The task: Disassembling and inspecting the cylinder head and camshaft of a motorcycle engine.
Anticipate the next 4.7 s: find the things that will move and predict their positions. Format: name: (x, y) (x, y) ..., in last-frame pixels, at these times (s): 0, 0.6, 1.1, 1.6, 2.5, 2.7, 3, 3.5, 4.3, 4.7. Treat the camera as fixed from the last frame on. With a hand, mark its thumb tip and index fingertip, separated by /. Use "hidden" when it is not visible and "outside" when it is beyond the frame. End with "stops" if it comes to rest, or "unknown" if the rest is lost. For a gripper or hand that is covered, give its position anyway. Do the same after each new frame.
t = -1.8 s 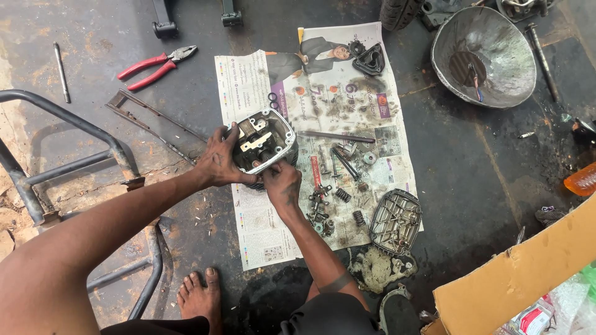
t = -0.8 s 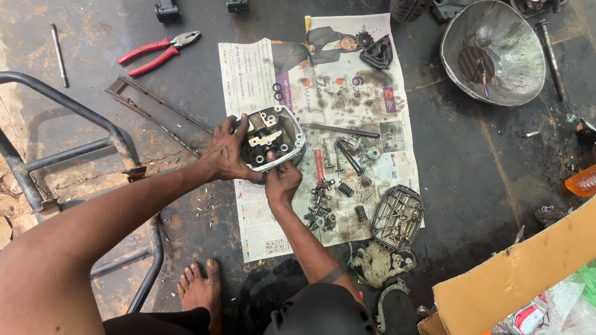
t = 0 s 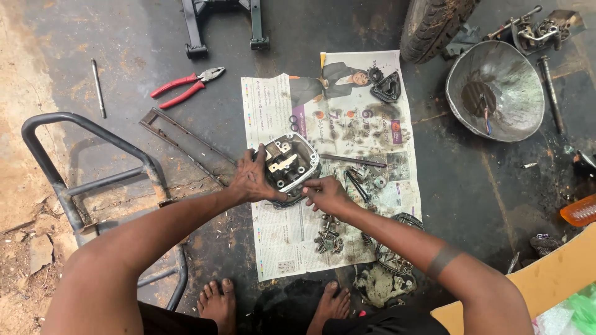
motorcycle cylinder head: (290, 167) (279, 153) (280, 151) (279, 150) (279, 153) (280, 153) (278, 152) (278, 151) stops
left hand: (285, 198)/(259, 145) (290, 184)/(242, 149) (286, 181)/(242, 145) stops
right hand: (302, 190)/(302, 187) (283, 163)/(287, 157) (283, 156)/(285, 156) (285, 155)/(285, 158) (292, 169)/(292, 162) (294, 168)/(296, 163) (298, 165)/(287, 159) (300, 165)/(283, 153) (297, 167)/(293, 165) (292, 165)/(286, 162)

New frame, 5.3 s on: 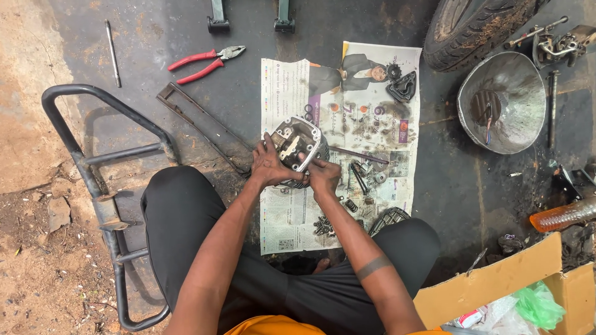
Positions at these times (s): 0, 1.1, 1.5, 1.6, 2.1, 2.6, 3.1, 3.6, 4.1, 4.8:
motorcycle cylinder head: (298, 149) (298, 144) (301, 144) (301, 143) (301, 144) (298, 144) (309, 171) (314, 171) (311, 170) (309, 170)
left hand: (302, 182)/(262, 134) (297, 176)/(264, 131) (299, 175)/(265, 132) (299, 175)/(265, 130) (303, 176)/(266, 129) (304, 177)/(265, 131) (304, 209)/(290, 145) (315, 195)/(302, 148) (311, 188)/(299, 147) (308, 185)/(299, 149)
right hand: (304, 156)/(306, 160) (314, 162)/(321, 153) (313, 157)/(326, 130) (312, 156)/(325, 128) (311, 153)/(325, 123) (311, 154)/(326, 131) (316, 194)/(320, 181) (372, 175)/(368, 168) (376, 187)/(375, 182) (331, 228)/(325, 221)

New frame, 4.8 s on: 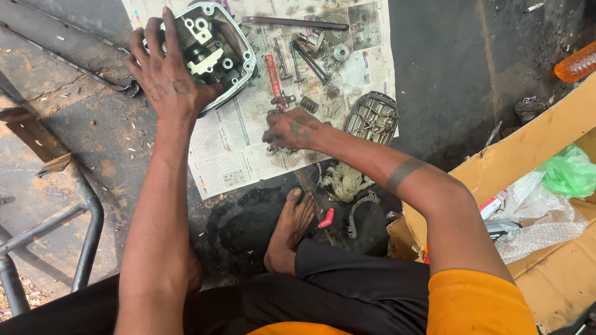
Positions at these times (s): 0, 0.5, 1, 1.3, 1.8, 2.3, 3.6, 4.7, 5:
motorcycle cylinder head: (207, 56) (207, 57) (207, 58) (207, 55) (201, 53) (193, 47) (195, 50) (196, 56) (190, 57)
left hand: (220, 86)/(167, 13) (220, 86)/(167, 13) (218, 86)/(165, 15) (219, 85)/(166, 14) (215, 83)/(162, 19) (206, 74)/(164, 23) (210, 75)/(186, 53) (208, 81)/(149, 8) (210, 81)/(150, 7)
right hand: (278, 144)/(267, 137) (287, 125)/(282, 119) (284, 111)/(280, 110) (275, 135)/(272, 135) (256, 117)/(252, 112) (205, 60)/(201, 60) (209, 66)/(216, 56) (217, 64)/(215, 55) (210, 65)/(203, 52)

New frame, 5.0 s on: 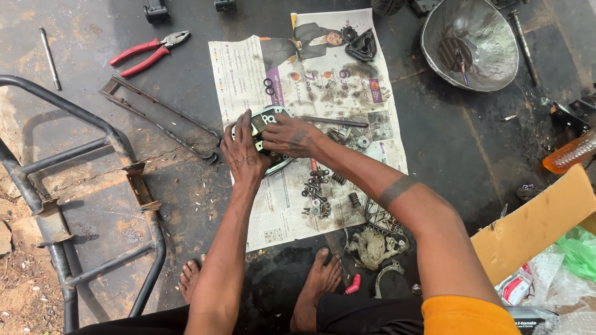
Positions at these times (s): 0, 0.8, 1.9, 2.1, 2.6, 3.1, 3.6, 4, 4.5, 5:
motorcycle cylinder head: (264, 140) (266, 140) (266, 137) (268, 136) (269, 135) (268, 136) (269, 139) (271, 139) (277, 138) (267, 136)
left hand: (273, 157)/(247, 111) (265, 147)/(246, 110) (266, 148)/(247, 109) (265, 147)/(247, 108) (266, 150)/(248, 110) (270, 149)/(247, 108) (268, 152)/(249, 112) (267, 147)/(249, 112) (264, 148)/(246, 111) (259, 150)/(243, 109)
right hand: (274, 147)/(271, 139) (270, 144)/(279, 140) (271, 144)/(281, 142) (270, 144)/(282, 143) (270, 142)/(279, 141) (275, 144)/(281, 139) (276, 150)/(283, 148) (268, 148)/(276, 144) stops

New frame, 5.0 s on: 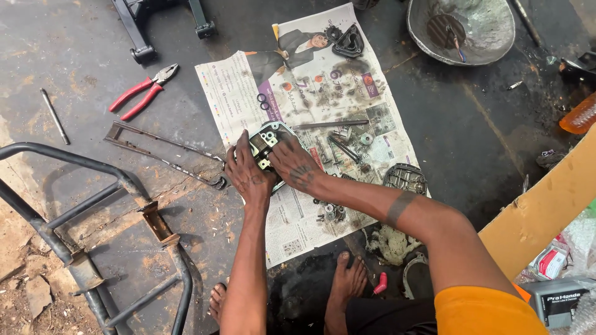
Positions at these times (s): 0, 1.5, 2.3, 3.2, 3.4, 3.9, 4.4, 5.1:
motorcycle cylinder head: (269, 155) (270, 155) (285, 159) (285, 153) stops
left hand: (263, 168)/(242, 131) (279, 171)/(266, 155) (264, 152)/(245, 140) (331, 182)/(332, 172) (342, 199)/(336, 190) (343, 215)/(338, 205) (341, 220)/(338, 214) (324, 193)/(321, 188)
right hand: (275, 164)/(279, 156) (280, 169)/(271, 161) (388, 106)/(391, 110) (346, 162)/(346, 160) (358, 204)/(356, 200) (353, 207)/(351, 204) (344, 188)/(342, 188) (333, 186)/(326, 179)

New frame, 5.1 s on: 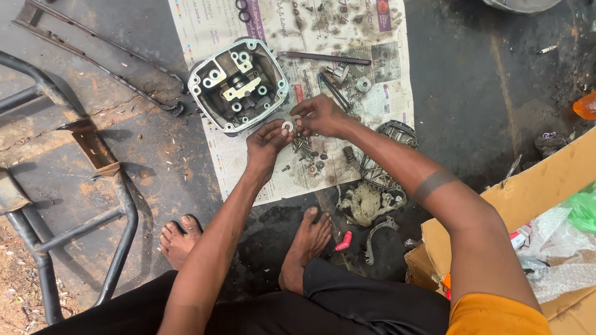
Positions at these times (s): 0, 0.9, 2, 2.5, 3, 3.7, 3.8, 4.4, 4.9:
left hand: (286, 131)/(285, 124) (210, 75)/(177, 59) (211, 73)/(188, 67) (215, 68)/(180, 57) (250, 106)/(195, 53) (239, 101)/(194, 58) (239, 102)/(195, 60) stops
right hand: (299, 125)/(293, 115) (257, 65)/(258, 67) (259, 71)/(255, 69) (257, 71)/(254, 65) (261, 72)/(255, 65) (258, 71)/(259, 78) (255, 70)/(257, 77) (254, 68)/(255, 72) (254, 71)/(253, 73)

